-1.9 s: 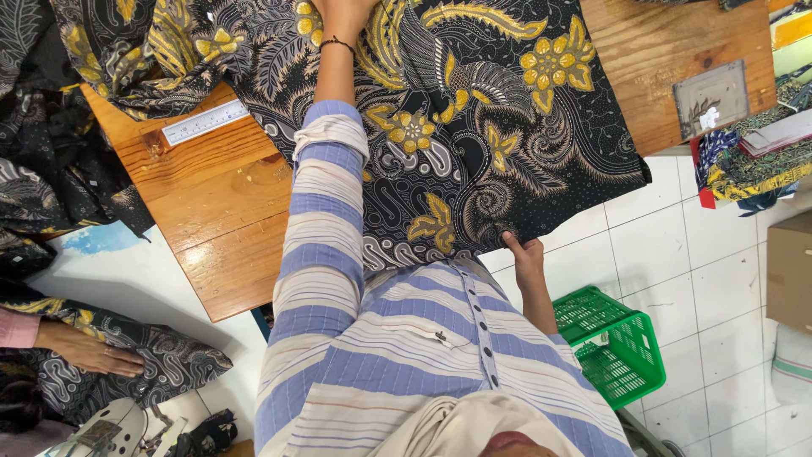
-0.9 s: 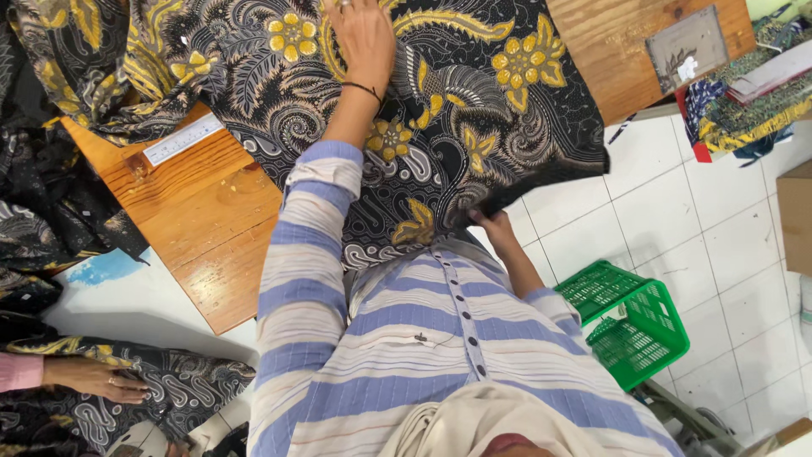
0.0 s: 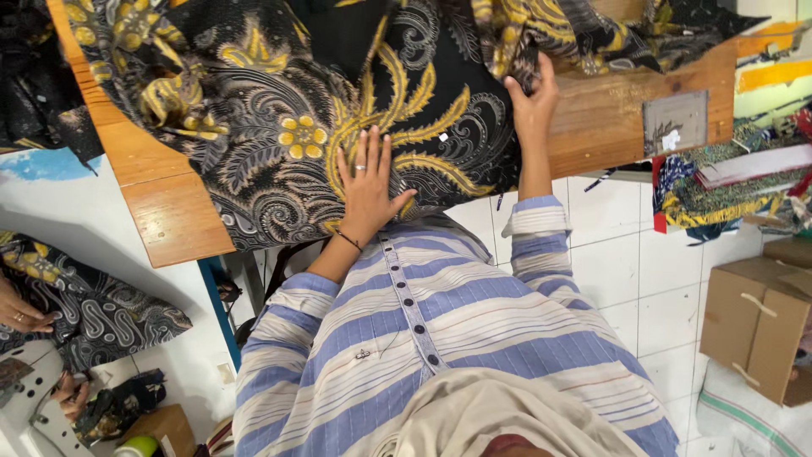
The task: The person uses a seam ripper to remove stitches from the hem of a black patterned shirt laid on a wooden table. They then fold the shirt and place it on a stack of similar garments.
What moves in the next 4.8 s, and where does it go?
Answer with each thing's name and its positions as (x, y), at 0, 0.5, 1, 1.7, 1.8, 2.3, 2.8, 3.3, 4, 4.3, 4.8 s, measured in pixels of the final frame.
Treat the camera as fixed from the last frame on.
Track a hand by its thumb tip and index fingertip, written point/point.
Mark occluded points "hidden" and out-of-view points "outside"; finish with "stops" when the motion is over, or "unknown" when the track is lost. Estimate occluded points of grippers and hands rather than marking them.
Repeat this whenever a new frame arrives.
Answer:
black and gold patterned shirt: (362, 152) (337, 159) (327, 144) (325, 143) (327, 143) (349, 142) (348, 141) (348, 142) (352, 140) (356, 137) (339, 107)
left hand: (415, 191)/(383, 135) (325, 156)/(324, 130) outside outside (292, 31)/outside (399, 123)/(380, 77) (386, 94)/(340, 39) (385, 95)/(350, 42) (390, 90)/(358, 35) (388, 87)/(357, 33) (324, 194)/(291, 158)
right hand: (504, 79)/(533, 50) (403, 116)/(397, 80) (325, 39)/(323, 26) (319, 29)/(312, 23) (319, 28)/(310, 20) (332, 85)/(317, 49) (442, 6)/outside outside (414, 161)/(435, 112) (464, 126)/(501, 91) (348, 146)/(357, 95)

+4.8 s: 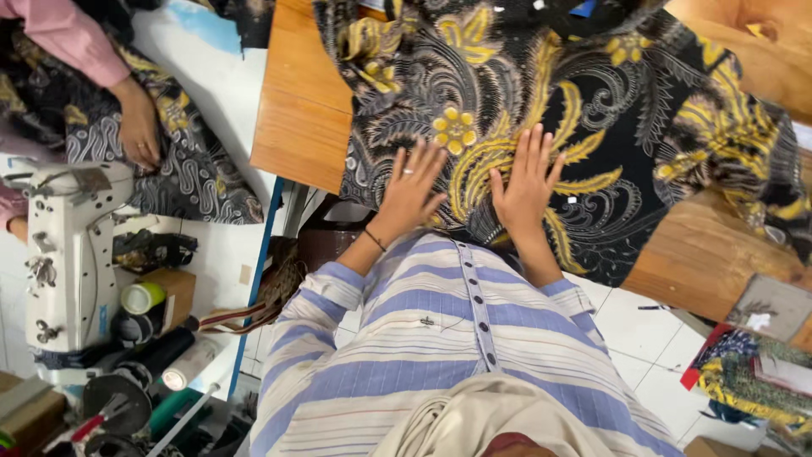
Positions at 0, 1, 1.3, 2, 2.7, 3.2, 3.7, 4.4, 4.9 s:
black and gold patterned shirt: (507, 133) (485, 35) (506, 66) (488, 59) (489, 131) (506, 138) (482, 155) (471, 156) (472, 158)
left hand: (444, 194)/(440, 149) (393, 7)/outside (432, 24)/outside (534, 94)/(536, 39) (526, 203)/(531, 155) (528, 201)/(534, 167) (572, 197)/(575, 172) (566, 202)/(555, 199) (568, 203)/(557, 200)
right hand: (492, 167)/(529, 132) (499, 16)/outside (518, 31)/(546, 3) (583, 87)/(638, 75) (724, 221)/(747, 216) unknown

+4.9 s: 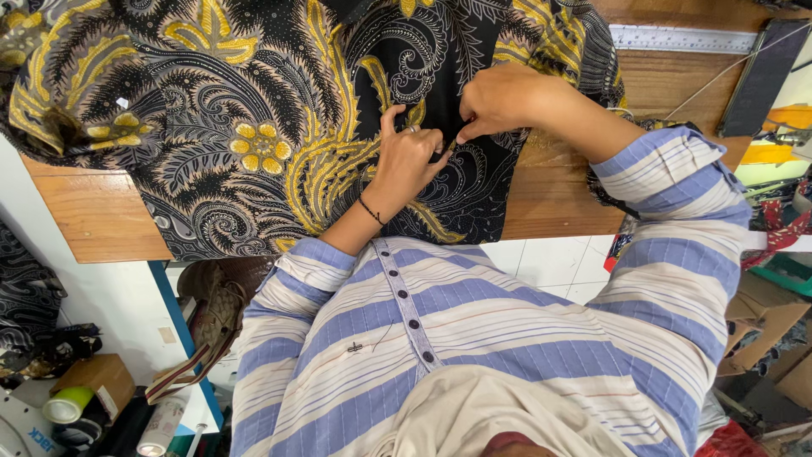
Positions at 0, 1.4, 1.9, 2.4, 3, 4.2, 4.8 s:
black and gold patterned shirt: (325, 140) (322, 132) (327, 121) (357, 112) (376, 103) (352, 93) (357, 107)
thread snips on a string: (459, 135) (396, 139) (545, 25) hidden hidden hidden hidden
left hand: (448, 153)/(434, 154) (382, 136)/(372, 126) (389, 131)/(386, 108) (415, 149)/(403, 91) (430, 126)/(430, 78) (239, 252)/(249, 225) (250, 247)/(246, 225)
right hand: (463, 143)/(475, 124) (399, 148)/(415, 142) (507, 28)/(528, 19) unknown

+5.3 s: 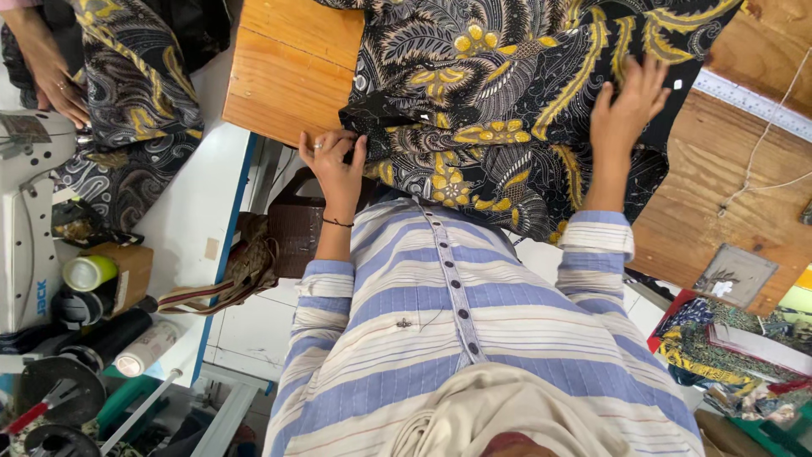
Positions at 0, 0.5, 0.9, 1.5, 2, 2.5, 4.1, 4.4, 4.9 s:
black and gold patterned shirt: (507, 89) (520, 94) (519, 94) (520, 90) (518, 84) (521, 88) (526, 84) (502, 78) (490, 77)
thread snips on a string: hidden hidden hidden hidden hidden hidden hidden outside (537, 151)
left hand: (365, 140)/(358, 148) (388, 148)/(399, 135) (448, 135)/(448, 130) (293, 153)/(299, 161) (374, 143)/(359, 134) (378, 141)/(364, 138) (407, 153)/(396, 134) (410, 154)/(399, 126) (434, 143)/(430, 115)
right hand: (600, 83)/(617, 60) (458, 123)/(465, 118) (474, 128)/(470, 119) (474, 118)/(466, 107) (413, 162)/(388, 113) (484, 116)/(496, 69) outside outside (544, 157)/(538, 140)

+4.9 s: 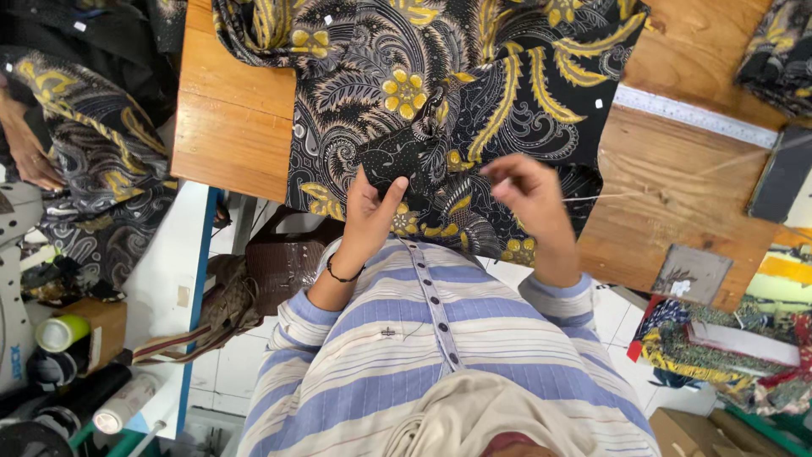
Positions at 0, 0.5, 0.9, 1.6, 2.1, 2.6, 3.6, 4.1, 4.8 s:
thread snips on a string: (500, 176) (456, 197) (448, 194) (464, 199) (508, 173) (470, 201) (454, 204) (481, 193) (448, 196)
left hand: (403, 180)/(396, 155) (405, 187)/(400, 163) (404, 188)/(401, 167) (412, 198)/(406, 175) (413, 198)/(408, 175) (409, 194)/(404, 166) (409, 201)/(402, 174) stops
right hand: (506, 182)/(500, 166) (446, 203)/(459, 192) (439, 201)/(455, 187) (439, 194)/(444, 185) (487, 188)/(482, 189) (459, 213)/(473, 198) (435, 199)/(440, 191) (466, 205)/(470, 186) (436, 207)/(459, 187)

